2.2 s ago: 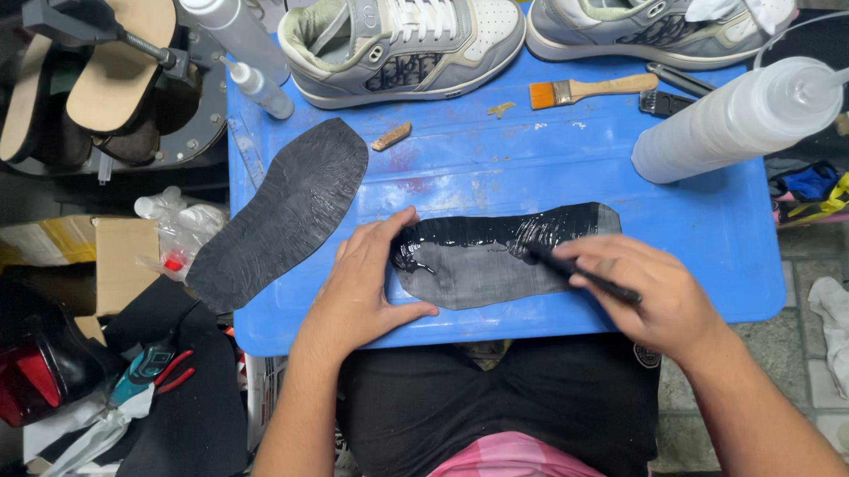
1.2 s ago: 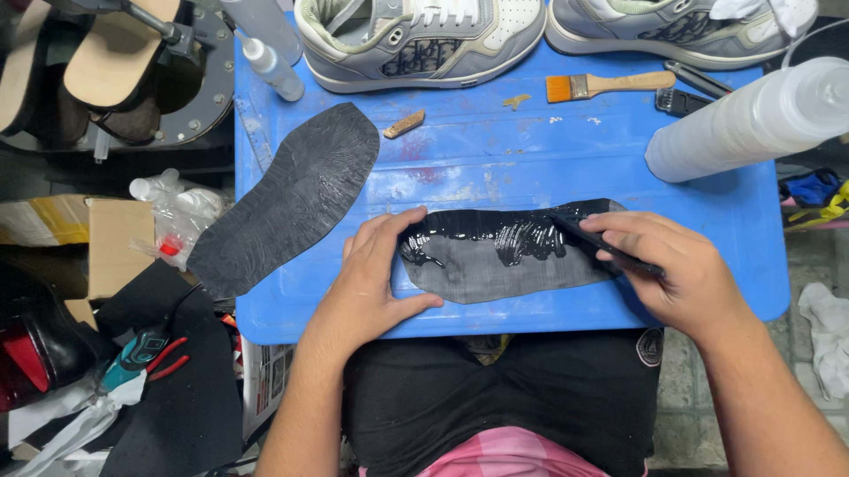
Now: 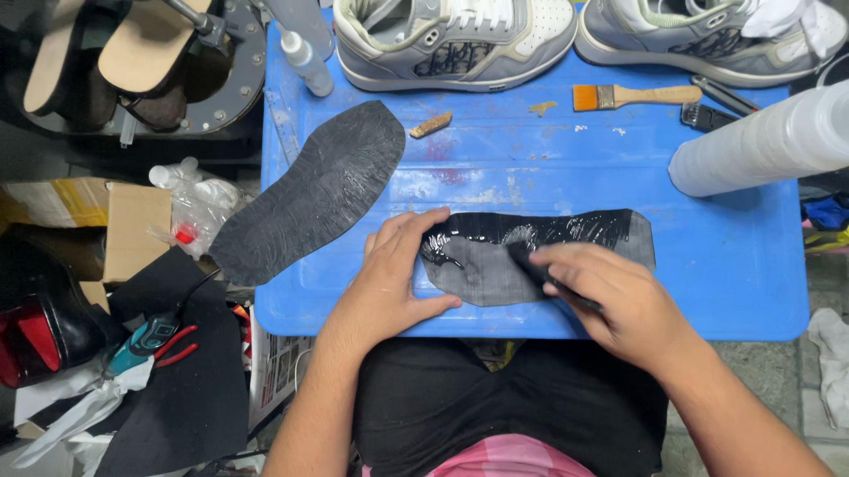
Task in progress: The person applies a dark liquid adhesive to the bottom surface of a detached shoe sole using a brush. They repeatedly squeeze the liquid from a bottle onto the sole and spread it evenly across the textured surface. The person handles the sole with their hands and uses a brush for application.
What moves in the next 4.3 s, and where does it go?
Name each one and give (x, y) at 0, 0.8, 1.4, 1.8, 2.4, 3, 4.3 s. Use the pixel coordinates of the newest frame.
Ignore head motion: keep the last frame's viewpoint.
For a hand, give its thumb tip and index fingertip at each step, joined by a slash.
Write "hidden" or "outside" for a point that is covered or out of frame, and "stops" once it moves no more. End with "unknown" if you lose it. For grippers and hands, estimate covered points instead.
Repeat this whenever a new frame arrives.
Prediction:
black brush: (557, 284) (580, 268) (528, 264) (539, 285) (541, 267) (529, 284) (506, 242)
left hand: (457, 308)/(445, 212) (457, 310)/(443, 216) (456, 310)/(442, 215) (458, 309)/(444, 214) (459, 310)/(443, 214) (457, 312)/(433, 212) (462, 304)/(422, 236)
right hand: (552, 295)/(558, 276) (569, 277)/(578, 261) (532, 272)/(533, 259) (541, 295)/(548, 278) (528, 269)/(539, 255) (525, 290)/(534, 277) (507, 261)/(502, 245)

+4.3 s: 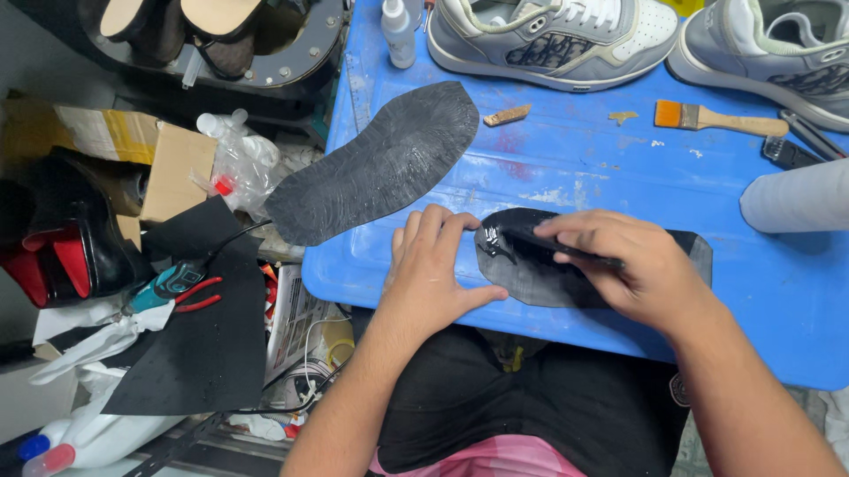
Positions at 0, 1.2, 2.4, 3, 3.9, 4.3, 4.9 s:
black brush: (562, 248) (614, 284) (707, 326) (679, 218) (613, 270) (611, 272) (619, 334)
left hand: (501, 302)/(475, 227) (494, 303)/(468, 227) (491, 309)/(490, 214) (492, 306)/(500, 222) (492, 306)/(498, 221) stops
right hand: (559, 267)/(560, 250) (612, 301)/(606, 282) (695, 325)/(712, 309) (651, 212)/(642, 181) (609, 283)/(610, 255) (602, 285)/(611, 263) (610, 339)/(607, 316)

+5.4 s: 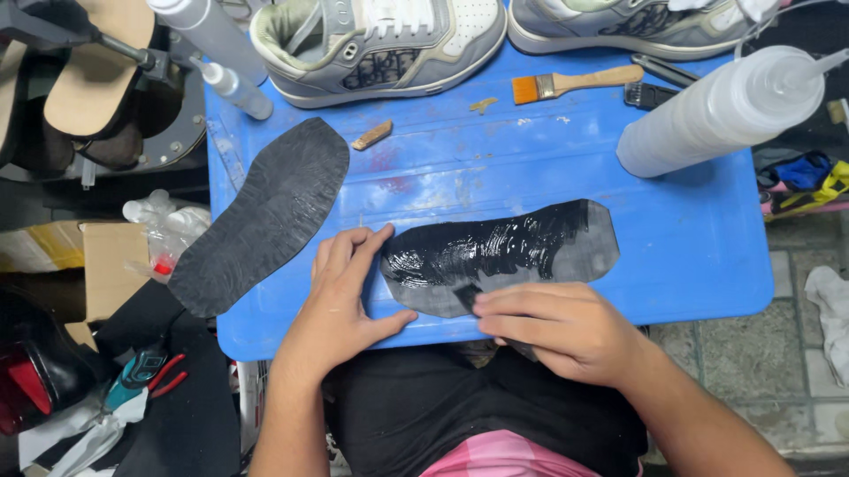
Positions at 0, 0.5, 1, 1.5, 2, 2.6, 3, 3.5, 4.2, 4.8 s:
black rubber sole with glossy and grey patches: (501, 260) (517, 265) (516, 266) (508, 262) (474, 251) (471, 263) (474, 265) (480, 252) (467, 261) (464, 261)
black brush: (496, 325) (620, 250) (621, 273) (640, 285) (666, 261) (605, 343) (626, 284) (637, 221) hidden hidden
large translucent squeeze bottle: (719, 114) (719, 114) (719, 114) (719, 114) (719, 114) (719, 114) (719, 114) (719, 114) (647, 111) (583, 105)
left hand: (411, 316)/(390, 225) (463, 336)/(468, 208) (461, 330)/(473, 211) (459, 331)/(460, 216) (465, 294)/(382, 214) (424, 263)/(403, 278) (420, 231)/(399, 218) (518, 277)/(441, 218) (468, 264)/(410, 216) (371, 200)/(368, 182)
right hand: (526, 335)/(495, 316) (635, 267)/(617, 248) (607, 274)/(602, 258) (636, 288)/(635, 275) (693, 246)/(683, 235) (573, 322)/(545, 284) (646, 223)/(606, 213) (788, 153)/(626, 110) (596, 177)/(638, 109) (538, 164)/(558, 119)

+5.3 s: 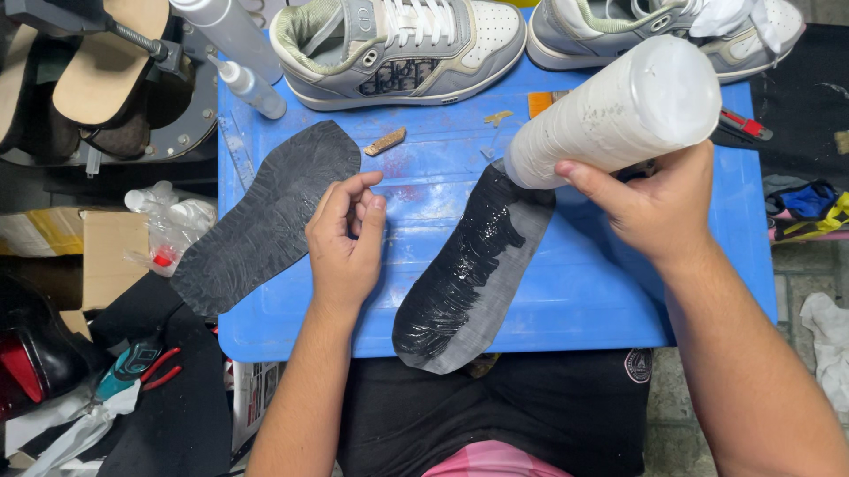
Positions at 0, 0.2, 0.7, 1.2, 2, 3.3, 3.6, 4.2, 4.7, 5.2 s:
black rubber sole with glossy and grey patches: (476, 268) (476, 268) (476, 268) (476, 268) (486, 262) (461, 255) stops
black brush: hidden hidden (677, 241) (676, 238) (661, 235) (647, 204) (615, 206) (632, 199) (613, 224) (657, 226)
large translucent squeeze bottle: (613, 117) (638, 120) (644, 184) (646, 185) (685, 158) (742, 132) stops
left hand: (381, 198)/(378, 177) (378, 199)/(376, 177) (367, 200)/(370, 178) (367, 200)/(372, 178) (518, 289)/(436, 219) (486, 309)/(480, 207) (483, 312)/(484, 212) (481, 316)/(486, 216) (482, 311)/(479, 215) (486, 308)/(472, 215)
right hand: (563, 170)/(590, 129) (584, 175)/(614, 132) (590, 232)/(634, 164) (599, 230)/(637, 181) (729, 146)/(681, 146) (657, 197)/(645, 186) (599, 212)/(602, 201) (610, 203)/(615, 194) (600, 222)/(609, 214) (637, 218)/(643, 224)

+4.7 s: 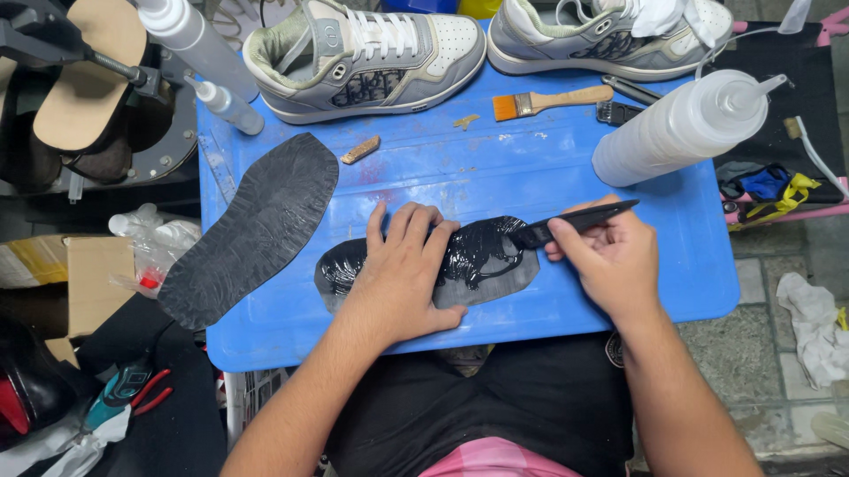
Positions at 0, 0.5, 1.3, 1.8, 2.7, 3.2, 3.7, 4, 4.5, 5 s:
black brush: (573, 223) (611, 221) (566, 204) (568, 189) (513, 219) (554, 204) (506, 235) (514, 238) (516, 240) (514, 232)
left hand: (458, 315)/(447, 224) (462, 312)/(441, 224) (471, 277)/(410, 212) (473, 275)/(403, 222) (482, 273)/(397, 203) (482, 268)/(392, 198) (499, 286)/(392, 204) (494, 330)/(399, 228) (488, 307)/(408, 222) (493, 295)/(406, 213)
right hand: (561, 222)/(569, 214) (592, 215)/(599, 221) (549, 199)/(556, 207) (547, 180)/(553, 197) (505, 207)/(509, 220) (528, 194)/(531, 207) (501, 223)/(504, 230) (500, 228)/(504, 239) (507, 227)/(511, 235) (495, 223)/(499, 232)

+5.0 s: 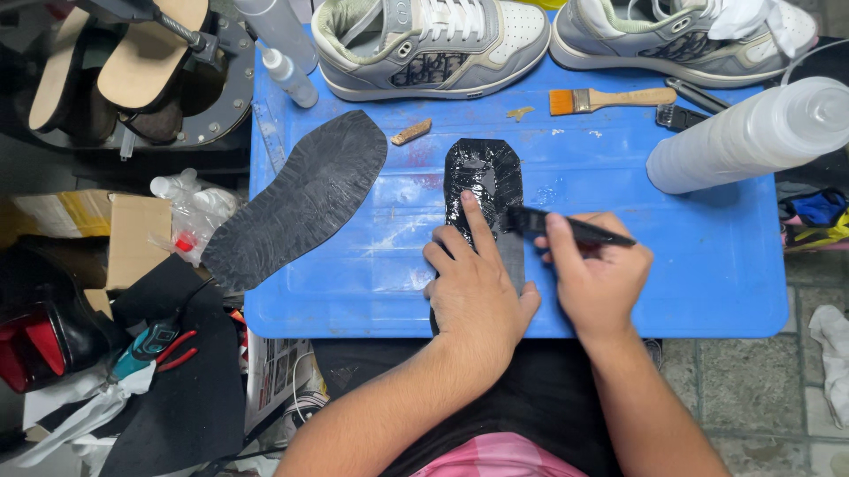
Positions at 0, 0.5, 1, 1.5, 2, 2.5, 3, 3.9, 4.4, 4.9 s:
black rubber sole with glossy and grey patches: (482, 246) (481, 248) (489, 248) (496, 252) (514, 250) (530, 250) (527, 250) (523, 260) (495, 239) (503, 265)
black brush: (570, 228) (605, 231) (558, 252) (629, 241) (662, 245) (655, 268) (659, 252) (581, 223) (491, 269) (621, 230)
left hand: (537, 291)/(458, 198) (540, 293)/(454, 196) (513, 281)/(439, 195) (461, 280)/(430, 214) (463, 270)/(463, 228) (494, 248)/(504, 231) (443, 263)/(447, 245) (429, 224)/(503, 156) (414, 246)/(469, 153) (414, 257)/(485, 181)
right hand: (551, 217)/(553, 227) (582, 219)/(584, 228) (554, 240)/(557, 250) (605, 228)/(611, 238) (649, 234)/(657, 246) (674, 241)/(645, 255) (661, 244)/(657, 245) (572, 230)/(574, 206) (484, 271)/(479, 240) (609, 229)/(610, 209)

